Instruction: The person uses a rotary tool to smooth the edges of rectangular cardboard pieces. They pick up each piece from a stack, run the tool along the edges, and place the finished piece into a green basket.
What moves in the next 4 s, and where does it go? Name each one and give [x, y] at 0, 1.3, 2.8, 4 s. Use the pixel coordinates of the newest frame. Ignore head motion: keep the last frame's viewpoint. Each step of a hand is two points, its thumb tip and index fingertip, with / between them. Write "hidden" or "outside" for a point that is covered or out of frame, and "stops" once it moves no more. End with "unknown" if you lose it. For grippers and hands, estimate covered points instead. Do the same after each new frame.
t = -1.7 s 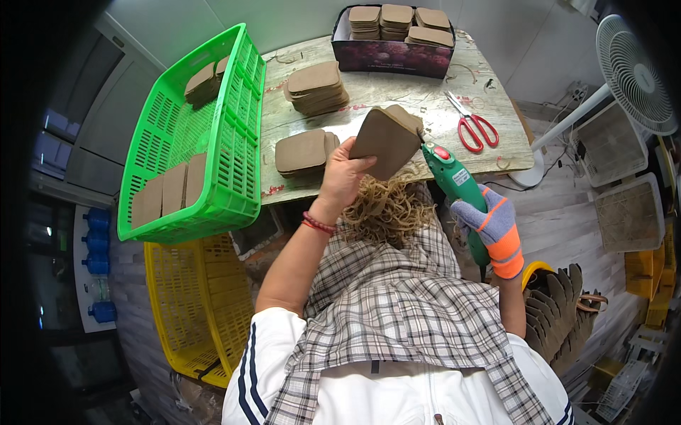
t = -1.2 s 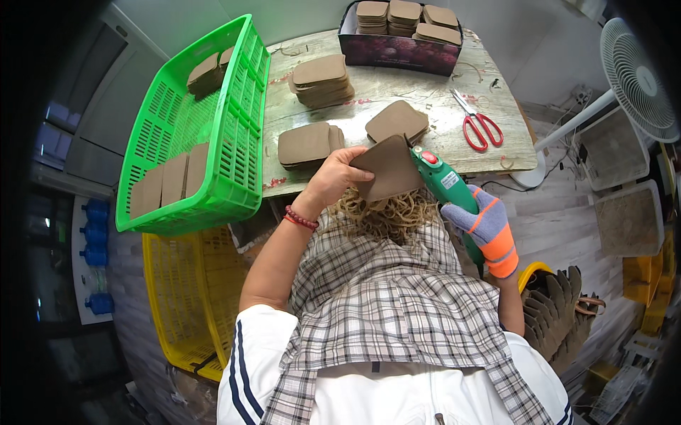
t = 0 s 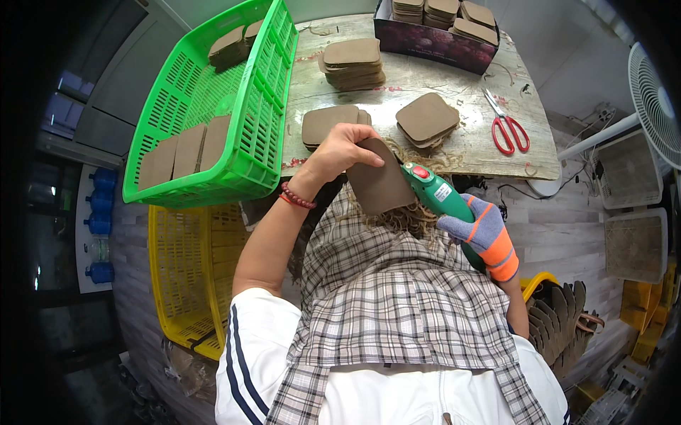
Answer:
green electric cutter: [443, 200] [486, 186] [494, 178] [457, 200]
brown rectangular piece: [379, 176] [334, 120] stops
brown rectangular piece: [427, 116] [438, 115] [430, 128] [379, 156]
left hand: [382, 164]/[383, 151] [419, 121]/[406, 109] [415, 143]/[417, 121] [372, 142]/[373, 130]
right hand: [441, 222]/[444, 208] [479, 202]/[483, 198] [487, 199]/[490, 193] [454, 221]/[456, 211]

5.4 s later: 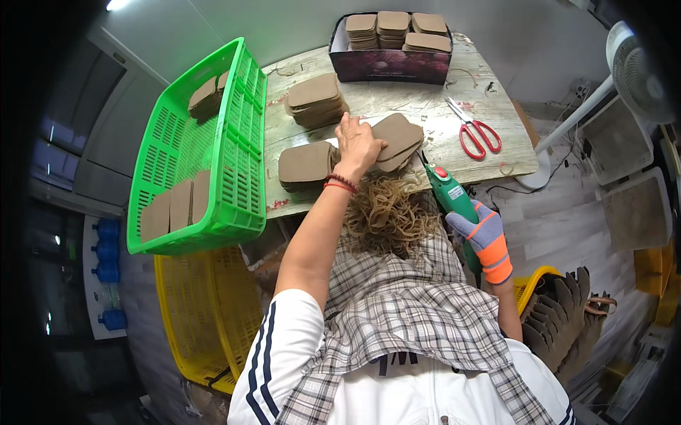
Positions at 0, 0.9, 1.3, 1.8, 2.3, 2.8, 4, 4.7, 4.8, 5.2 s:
green electric cutter: [454, 200] [451, 191] [468, 185] [454, 199] [444, 197] [433, 208] [449, 198] [459, 197] [459, 196] [448, 195]
brown rectangular piece: [395, 136] [388, 122] [409, 151] [376, 158] [373, 185] [343, 178] [310, 162] [302, 166] stops
brown rectangular piece: hidden hidden hidden [397, 140] [397, 140] [397, 140] [397, 140] [395, 140] [384, 131] [378, 125]
left hand: [384, 142]/[366, 124] [392, 137]/[384, 124] [409, 165]/[401, 146] [365, 166]/[369, 147] [365, 186]/[371, 167] [348, 162]/[345, 149] [299, 153]/[287, 135] [389, 147]/[377, 141] [384, 141]/[374, 133] [384, 139]/[375, 126]
right hand: [450, 216]/[455, 209] [445, 213]/[451, 207] [457, 204]/[462, 197] [452, 222]/[458, 209] [441, 222]/[447, 210] [433, 230]/[436, 219] [447, 218]/[451, 211] [454, 214]/[459, 210] [452, 214]/[458, 209] [443, 217]/[450, 207]

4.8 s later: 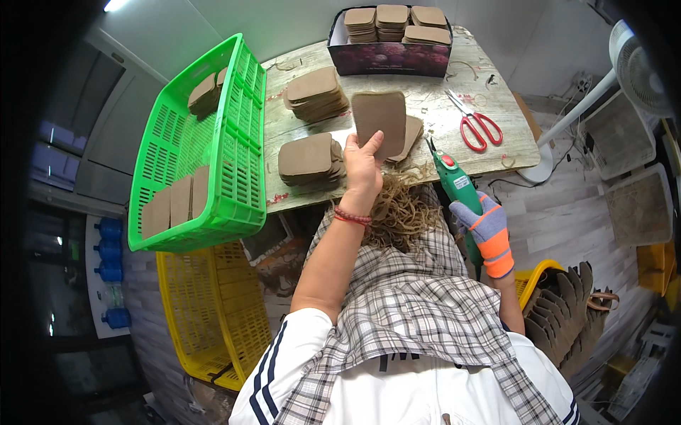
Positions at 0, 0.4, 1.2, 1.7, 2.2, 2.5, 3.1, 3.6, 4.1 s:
green electric cutter: [459, 188] [448, 187] [465, 181] [448, 191] [444, 198] [435, 204] [428, 210] [430, 209] [443, 200]
brown rectangular piece: [380, 123] [373, 117] [394, 145] [382, 168] [360, 171] [352, 172] [367, 197] [339, 184] [304, 156]
left hand: [382, 134]/[372, 126] [381, 132]/[372, 119] [389, 159]/[387, 136] [371, 177]/[379, 155] [353, 166]/[347, 151] [347, 161]/[345, 148] [369, 190]/[376, 175] [325, 175]/[325, 151] [350, 167]/[351, 151]
right hand: [452, 206]/[458, 201] [442, 209]/[450, 200] [461, 201]/[463, 195] [445, 216]/[453, 200] [442, 220]/[446, 210] [437, 226]/[439, 217] [429, 233]/[433, 220] [429, 233]/[431, 218] [441, 223]/[446, 209]

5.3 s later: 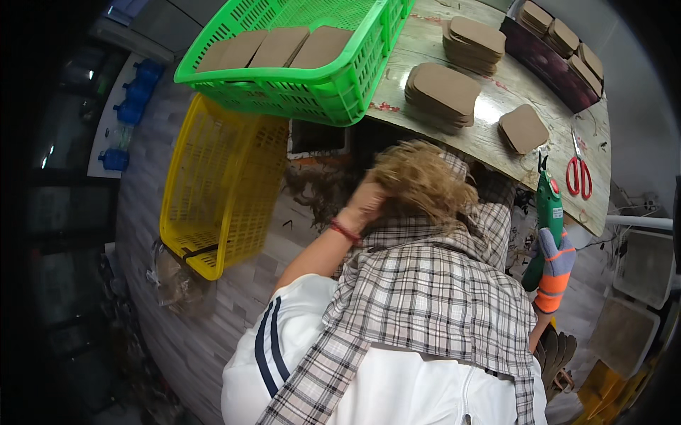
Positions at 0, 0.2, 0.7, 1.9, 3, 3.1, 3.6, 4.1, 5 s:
green electric cutter: [550, 215] [548, 210] [546, 214] [550, 219] [556, 206] [559, 206] [553, 214] [540, 208] [517, 212]
brown rectangular piece: [524, 129] [524, 129] [524, 129] [530, 123] [532, 130] [532, 141] [511, 138] [491, 163] [466, 171]
bunch of brown trimmings: [421, 181] [348, 173] hidden hidden hidden hidden hidden hidden hidden
left hand: [406, 186]/[410, 170] [328, 178]/[332, 175] [308, 147]/[301, 145] [518, 130]/[511, 114] [528, 148]/[525, 131] [528, 156]/[525, 139] [496, 142]/[504, 127] [474, 159]/[486, 149] [472, 158]/[480, 148]
right hand: [545, 230]/[543, 230] [543, 227]/[542, 230] [541, 229]/[540, 231] [542, 229]/[544, 230] [544, 217]/[547, 213] [547, 217]/[550, 214] [544, 232]/[546, 225] [531, 229]/[536, 220] [510, 232]/[513, 223]

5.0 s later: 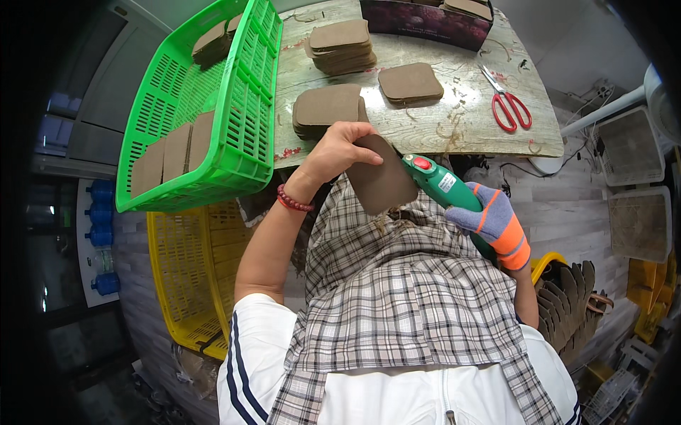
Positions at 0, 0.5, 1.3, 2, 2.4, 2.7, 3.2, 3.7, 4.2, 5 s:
green electric cutter: [447, 189] [463, 175] [488, 171] [482, 166] [487, 160] [497, 154] [482, 174] [471, 173] [459, 186] [462, 180]
brown rectangular piece: [380, 175] [326, 108] [343, 94] stops
brown rectangular piece: [410, 82] [410, 82] [431, 98] [417, 76] [429, 90] [441, 116] [408, 127] [404, 157] [375, 150] [350, 126]
left hand: [379, 161]/[383, 147] [313, 103]/[311, 89] [412, 113]/[402, 86] [418, 95]/[406, 80] [433, 108]/[422, 91] [440, 132]/[433, 112] [390, 139]/[396, 116] [386, 161]/[394, 141] [365, 137]/[365, 125] [338, 117]/[337, 93]
right hand: [446, 213]/[450, 201] [460, 201]/[462, 186] [484, 187]/[487, 183] [476, 186]/[481, 180] [479, 181]/[483, 176] [489, 174]/[492, 169] [479, 199]/[484, 183] [470, 197]/[473, 187] [462, 210]/[463, 201] [459, 204]/[460, 189]

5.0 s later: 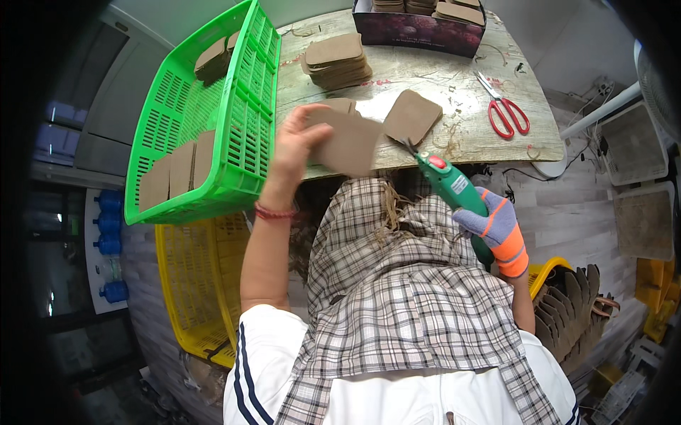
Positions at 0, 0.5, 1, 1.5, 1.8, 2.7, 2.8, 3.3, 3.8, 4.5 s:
green electric cutter: [456, 190] [480, 180] [485, 181] [481, 180] [483, 179] [480, 189] [476, 191] [468, 188] [458, 200] [452, 196]
brown rectangular piece: [345, 142] [323, 119] stops
brown rectangular piece: [412, 117] [412, 117] [439, 109] [434, 95] [436, 102] [420, 144] [415, 151] [405, 172] [384, 166] [393, 191]
left hand: [333, 133]/[331, 110] [405, 129]/[393, 102] [415, 126]/[403, 103] [421, 114]/[409, 99] [427, 120]/[416, 105] [390, 157]/[398, 137] [389, 164]/[397, 144] [382, 176]/[386, 158] [369, 152]/[369, 140] [380, 170]/[384, 144]
right hand: [453, 215]/[455, 200] [477, 200]/[480, 194] [481, 199]/[485, 196] [475, 200]/[482, 193] [475, 198]/[482, 195] [478, 212]/[483, 198] [474, 215]/[479, 198] [467, 213]/[470, 203] [460, 223]/[463, 215] [452, 219]/[453, 205]

